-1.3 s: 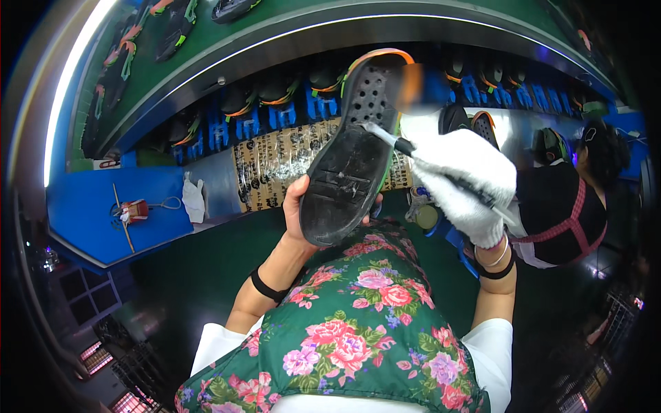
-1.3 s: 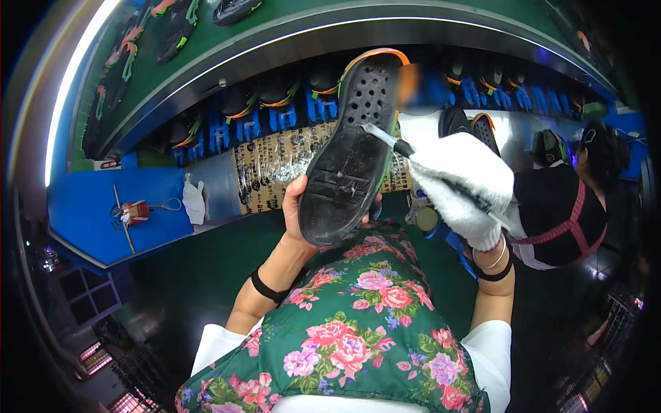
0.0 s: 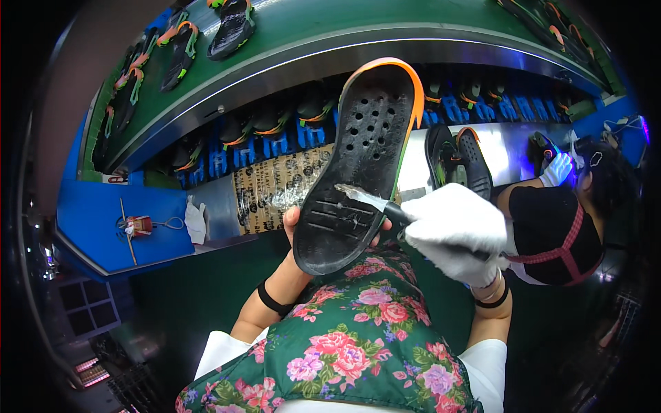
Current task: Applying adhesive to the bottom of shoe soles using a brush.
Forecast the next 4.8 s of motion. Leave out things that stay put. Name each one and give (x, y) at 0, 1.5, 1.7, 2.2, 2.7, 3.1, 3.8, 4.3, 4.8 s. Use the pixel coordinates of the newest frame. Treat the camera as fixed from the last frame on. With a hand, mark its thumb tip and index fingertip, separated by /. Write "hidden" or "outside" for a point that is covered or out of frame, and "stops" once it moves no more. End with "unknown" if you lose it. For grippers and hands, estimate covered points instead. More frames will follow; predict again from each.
adhesive brush with black handle: (397, 213) (378, 122) (346, 120) (321, 168) (345, 190) (402, 191) (407, 193) (430, 191) (441, 181)
black shoe sole with orange trim: (356, 173) (332, 154) (316, 146) (312, 142) (291, 131) (256, 56) (270, 29) (278, 14) (278, 14)
left hand: (285, 207)/(364, 193) (283, 188)/(347, 167) (269, 180)/(332, 156) (253, 184)/(317, 157) (235, 163)/(307, 136) (211, 51)/(274, 23) (265, 33)/(302, 27) (452, 11)/(464, 21) (534, 51)/(533, 31)
right hand: (414, 242)/(409, 231) (391, 132)/(393, 114) (358, 149)/(352, 133) (337, 220)/(311, 200) (354, 207)/(354, 199) (409, 206)/(415, 191) (413, 199)/(412, 186) (433, 202)/(432, 190) (440, 191)/(441, 178)

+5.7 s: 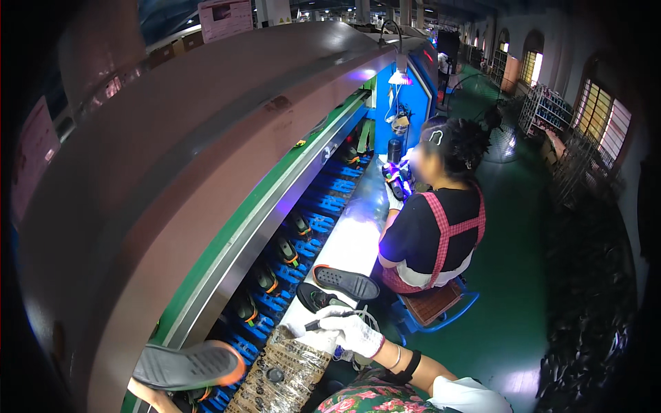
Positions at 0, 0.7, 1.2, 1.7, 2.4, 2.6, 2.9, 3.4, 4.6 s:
adhesive brush with black handle: (318, 324) (253, 378) (239, 369) (232, 368) (236, 371) (233, 398) (236, 399) (237, 383) (257, 408)
black shoe sole with orange trim: (189, 366) (276, 408) (254, 383) (260, 379) (269, 384) (266, 375) (260, 376) (259, 382) (223, 378)
left hand: (123, 362)/(124, 353) (236, 397)/(270, 384) (219, 383)/(250, 365) (224, 391)/(253, 364) (241, 399)/(263, 369) (246, 398)/(273, 372) (244, 395)/(272, 370) (232, 398)/(258, 371) (195, 392)/(238, 368)
right hand: (325, 324)/(316, 320) (266, 378)/(251, 370) (252, 377)/(245, 368) (248, 377)/(239, 373) (257, 394)/(238, 384) (260, 407)/(238, 399) (259, 406)/(242, 399) (263, 402)/(241, 397) outside/(263, 411)

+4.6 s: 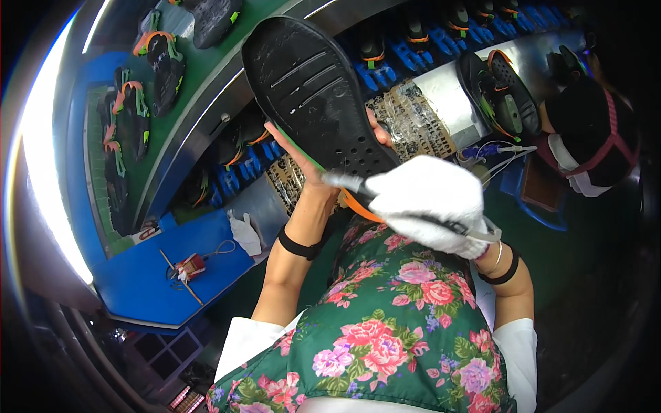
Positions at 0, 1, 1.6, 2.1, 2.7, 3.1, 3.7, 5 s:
adhesive brush with black handle: (367, 189) (384, 169) (382, 177) (393, 179) (396, 184) (390, 185) (394, 181) (381, 195)
black shoe sole with orange trim: (322, 114) (308, 94) (321, 91) (318, 86) (323, 78) (326, 79) (331, 77) (402, 109)
left hand: (259, 129)/(361, 104) (238, 124)/(351, 87) (253, 110)/(361, 86) (245, 110)/(365, 84) (236, 115)/(363, 74) (241, 106)/(362, 63) (247, 95)/(369, 70) (353, 58)/(414, 97)
right hand: (392, 215)/(379, 203) (399, 204)/(393, 191) (402, 200)/(400, 190) (411, 203)/(410, 194) (411, 209)/(408, 197) (408, 216)/(405, 205) (413, 204)/(410, 191) (406, 211)/(397, 202)

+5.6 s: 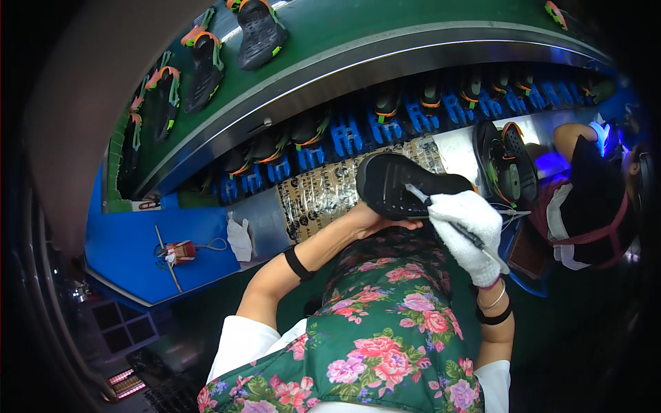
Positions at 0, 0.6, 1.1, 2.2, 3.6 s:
adhesive brush with black handle: (431, 203) (435, 176) (415, 171) (429, 170) (398, 226)
black shoe sole with orange trim: (411, 188) (406, 177) (412, 176) (391, 137) (392, 132)
left hand: (399, 187)/(417, 194) (369, 173)/(422, 179) (374, 183)/(424, 185) (360, 138)/(428, 133) (344, 115)/(422, 114)
right hand: (439, 217)/(438, 209) (442, 208)/(443, 190) (431, 205)/(426, 186) (430, 201)/(433, 190) (411, 251)/(410, 242)

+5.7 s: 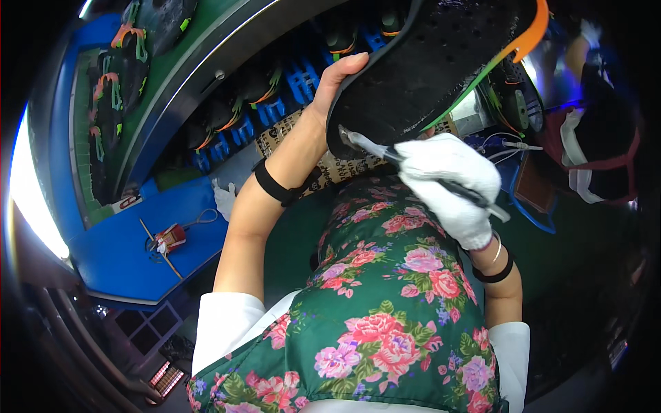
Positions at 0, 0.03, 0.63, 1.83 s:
adhesive brush with black handle: (393, 156) (385, 158) (486, 63) (437, 137)
black shoe sole with orange trim: (426, 74) (423, 71) (419, 106) outside
left hand: (347, 49)/(401, 61) (349, 49)/(403, 61) (380, 88)/(437, 108) outside
right hand: (407, 178)/(407, 166) (405, 184)/(404, 172) (486, 101)/(481, 82) (445, 144)/(442, 130)

